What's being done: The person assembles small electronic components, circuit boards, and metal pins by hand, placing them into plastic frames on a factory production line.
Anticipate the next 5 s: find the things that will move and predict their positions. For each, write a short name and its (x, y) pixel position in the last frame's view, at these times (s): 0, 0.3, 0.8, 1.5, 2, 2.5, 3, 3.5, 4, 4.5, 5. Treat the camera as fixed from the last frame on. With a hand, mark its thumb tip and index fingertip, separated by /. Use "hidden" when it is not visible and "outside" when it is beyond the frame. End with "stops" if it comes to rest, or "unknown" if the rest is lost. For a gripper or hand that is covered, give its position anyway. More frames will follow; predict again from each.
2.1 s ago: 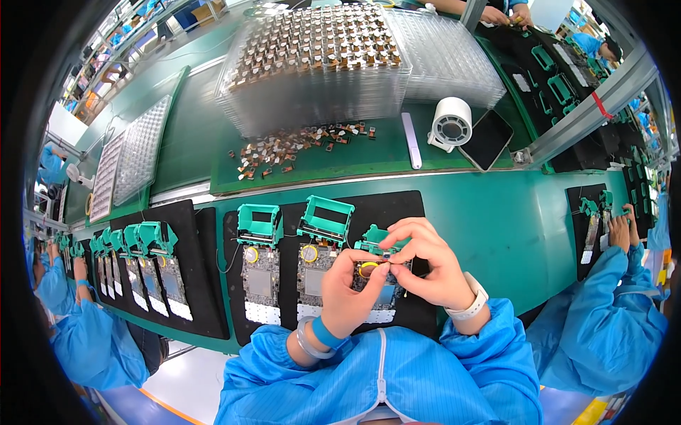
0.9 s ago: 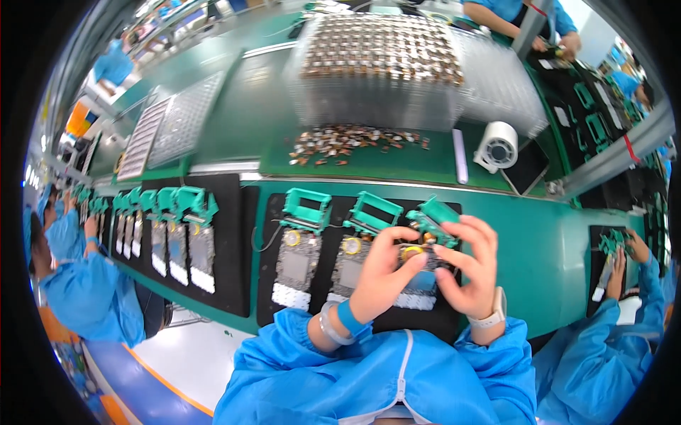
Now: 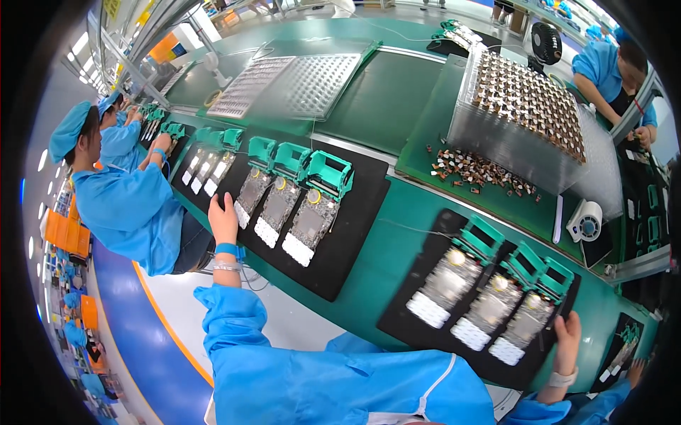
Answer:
black foam mat: (481, 301) (557, 340) (578, 367) stops
black foam mat: (301, 218) (301, 212) (299, 223) (320, 239) (326, 239) (337, 231) stops
circuit board with green frame: (253, 184) (253, 184) (253, 184) (253, 184) (253, 184) (253, 184) (268, 193) (252, 176) (256, 181) (258, 187) (264, 175)
small flex-cable component: hidden hidden hidden (499, 167) (496, 167) (338, 146) (272, 158) (260, 164) (264, 175) (263, 179) hidden
left hand: (228, 194)/(217, 195) (235, 178)/(229, 185) (234, 180)/(228, 187) (240, 193)/(232, 198) (244, 201)/(232, 201) (257, 210)/(245, 182) (282, 199)/(274, 182) (267, 197)/(272, 181) (268, 196)/(270, 182) (267, 199)/(266, 182) (264, 167)/(254, 144)
right hand: (558, 322)/(563, 310) (603, 356)/(608, 351) (527, 244)/(533, 231) (500, 167)/(501, 163) (496, 162)/(498, 165) (344, 152)/(341, 141) (280, 162)/(275, 151) (267, 171)/(264, 160) (269, 191)/(264, 169) (269, 193)/(267, 165) (308, 200)/(299, 153)

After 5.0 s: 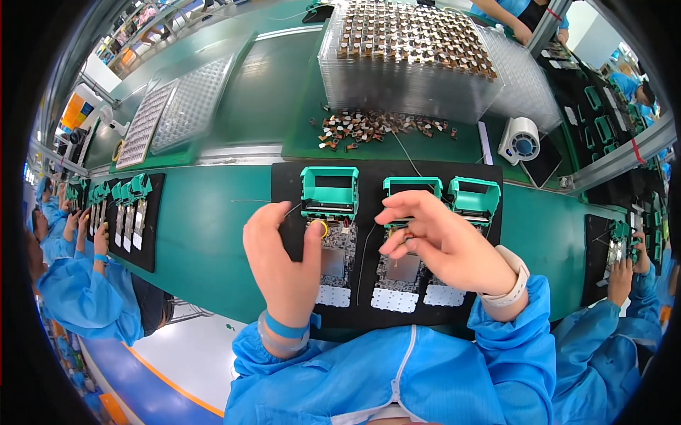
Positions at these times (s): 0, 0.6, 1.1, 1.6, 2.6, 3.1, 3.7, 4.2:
circuit board with green frame: (404, 244) (404, 244) (404, 244) (408, 230) (399, 233) stops
small flex-cable component: hidden (405, 224) (412, 212) (426, 205) (405, 225) (406, 230) hidden hidden
small flex-cable component: hidden hidden hidden hidden hidden hidden (450, 129) (473, 185)
left hand: (323, 229)/(300, 209) (393, 228)/(395, 220) (385, 240)/(377, 229) (416, 257)/(396, 227) (403, 245)/(397, 227) (401, 245)/(394, 227) (394, 244)/(376, 217) (459, 261)/(440, 229)
right hand: (414, 244)/(384, 207) (413, 235)/(414, 220) (420, 219)/(420, 205) (437, 211)/(433, 197) (421, 237)/(408, 220) (421, 237)/(409, 219) (450, 134)/(452, 132) (477, 187)/(484, 175)

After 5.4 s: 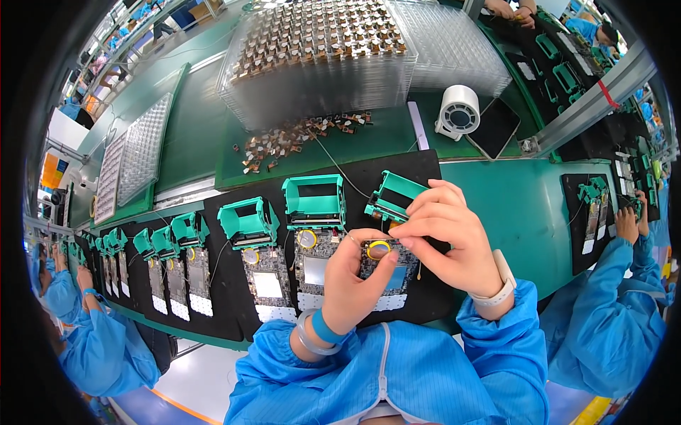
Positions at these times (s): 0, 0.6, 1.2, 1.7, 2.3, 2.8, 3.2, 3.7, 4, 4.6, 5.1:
black foam mat: (325, 250) (325, 250) (322, 259) (469, 252) (588, 226) stops
circuit board with green frame: (390, 244) (386, 250) (542, 265) stops
circuit board with green frame: hidden hidden hidden (334, 268) (334, 268) (328, 254) (315, 246) (311, 244) (315, 243) (320, 246) (326, 238)
small flex-cable component: hidden hidden hidden hidden hidden (348, 125) (322, 178) (331, 230) (331, 231) (333, 233) hidden
left hand: (396, 258)/(387, 238) (394, 255)/(383, 240) (222, 270)/(222, 270) (375, 297)/(367, 267) (375, 265)/(352, 255) (353, 245)/(337, 236) (341, 242)/(328, 226) (340, 247)/(330, 230) (339, 247)/(330, 231) (338, 243)/(329, 233) (329, 237)/(320, 227)
right hand: (410, 242)/(398, 233) (409, 244)/(399, 229) (451, 231)/(452, 224) (572, 236)/(574, 224) (557, 200)/(562, 186) (353, 129)/(358, 129) (330, 181)/(331, 172) (344, 235)/(334, 226) (343, 235)/(334, 226) (348, 239)/(332, 215) (329, 136)/(326, 125)

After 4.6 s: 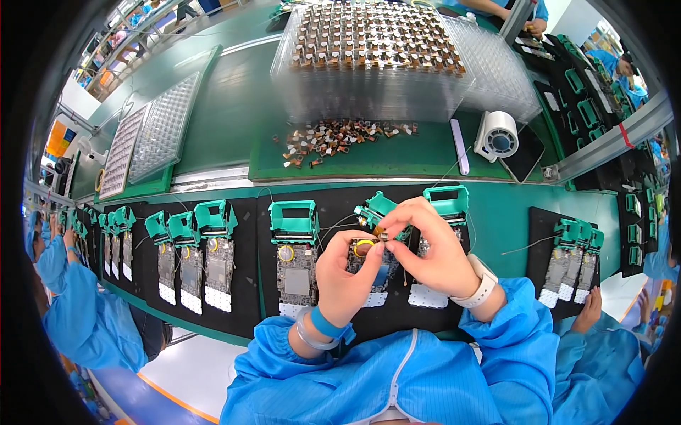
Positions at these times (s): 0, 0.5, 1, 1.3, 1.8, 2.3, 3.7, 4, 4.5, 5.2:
circuit board with green frame: (295, 262) (295, 262) (295, 262) (295, 262) (295, 262) (295, 262) (295, 262) (295, 262) (298, 264) (310, 256)
circuit board with green frame: (437, 249) (437, 249) (437, 249) (439, 244) (434, 249) (435, 249) (432, 256) (420, 266) stops
small flex-cable component: hidden (369, 136) (435, 190) (454, 205) (447, 228) (441, 236) (439, 246) hidden hidden hidden
small flex-cable component: hidden hidden hidden hidden hidden hidden hidden hidden (343, 151) (302, 236)
left hand: (382, 248)/(373, 238) (371, 241)/(361, 231) (408, 261)/(396, 241) (440, 260)/(414, 234) (434, 255)/(428, 237) (435, 258)/(430, 239) (433, 257)/(427, 244) (413, 279)/(401, 249) (297, 264)/(278, 257) (312, 271)/(300, 240)
right hand: (394, 245)/(385, 220) (373, 141)/(371, 130) (437, 194)/(445, 190) (458, 214)/(458, 204) (456, 230)/(452, 221) (447, 240)/(446, 233) (446, 250)/(445, 232) (415, 193)/(408, 175) (348, 149)/(352, 146) (315, 237)/(305, 230)

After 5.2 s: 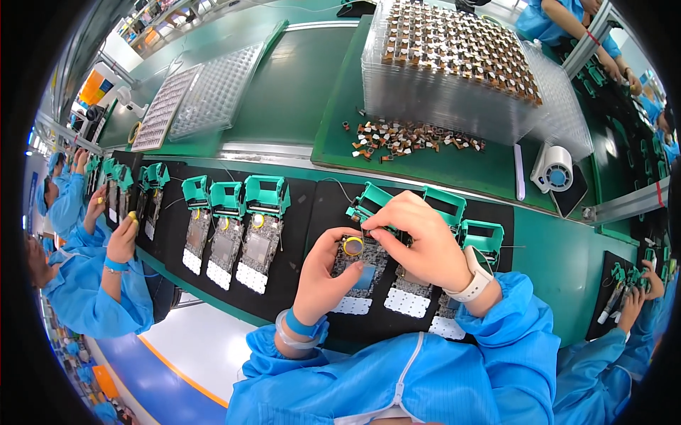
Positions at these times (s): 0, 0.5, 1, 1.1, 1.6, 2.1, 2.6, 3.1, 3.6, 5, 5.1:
black foam mat: (404, 271) (404, 271) (404, 271) (404, 271) (404, 271) (404, 271) (404, 271) (404, 271) (463, 284) (546, 319) (546, 319)
black foam mat: (234, 242) (234, 242) (234, 242) (234, 242) (234, 242) (234, 242) (234, 242) (234, 242) (235, 241) (315, 264) (315, 264)
circuit board with green frame: (362, 251) (363, 251) (365, 250) (365, 250) (364, 249) (360, 251) (363, 255) (229, 263) stops
left hand: (364, 267)/(357, 234) (366, 263)/(357, 237) (367, 266)/(360, 238) (366, 263)/(359, 237) (363, 255)/(358, 238) (366, 251)/(356, 241) (366, 254)/(355, 240) (318, 257)/(311, 243) (309, 267)/(297, 257) (224, 255)/(208, 245) (216, 259)/(202, 251)
right hand: (379, 234)/(371, 226) (378, 240)/(370, 230) (378, 240)/(371, 229) (377, 241)/(370, 230) (378, 240)/(371, 229) (377, 251)/(368, 233) (380, 250)/(370, 232) (519, 263)/(524, 252) (541, 289)/(551, 300) (470, 278)/(469, 283) (454, 277)/(451, 285)

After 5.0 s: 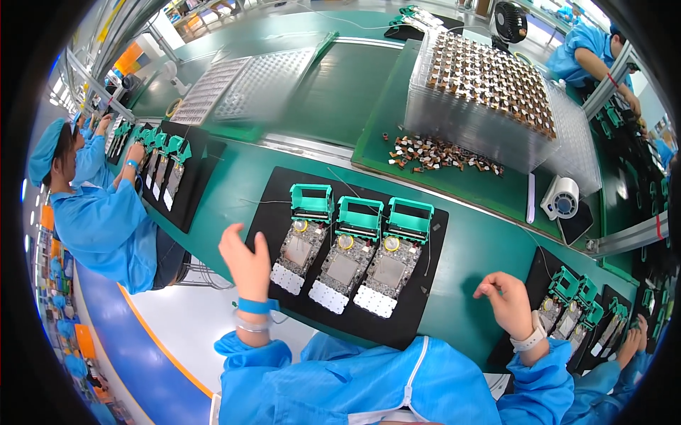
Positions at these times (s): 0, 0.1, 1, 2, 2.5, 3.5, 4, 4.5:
black foam mat: (346, 258) (346, 258) (403, 271) (414, 279) stops
circuit board with green frame: (303, 237) (303, 237) (303, 237) (326, 214) (354, 216) (437, 238) (425, 242) (417, 245)
left hand: (260, 237)/(246, 226) (248, 241)/(235, 231) (318, 246)/(299, 233) (362, 240)/(358, 224) (378, 248)/(374, 234) (417, 257)/(412, 245) (410, 254)/(406, 242) (407, 244)/(392, 235)
right hand: (482, 286)/(481, 290) (468, 283)/(465, 290) (498, 258)/(500, 253) (377, 209)/(372, 199) (387, 237)/(383, 228) (429, 255)/(423, 238) (436, 189)/(436, 175) (449, 186)/(451, 181)

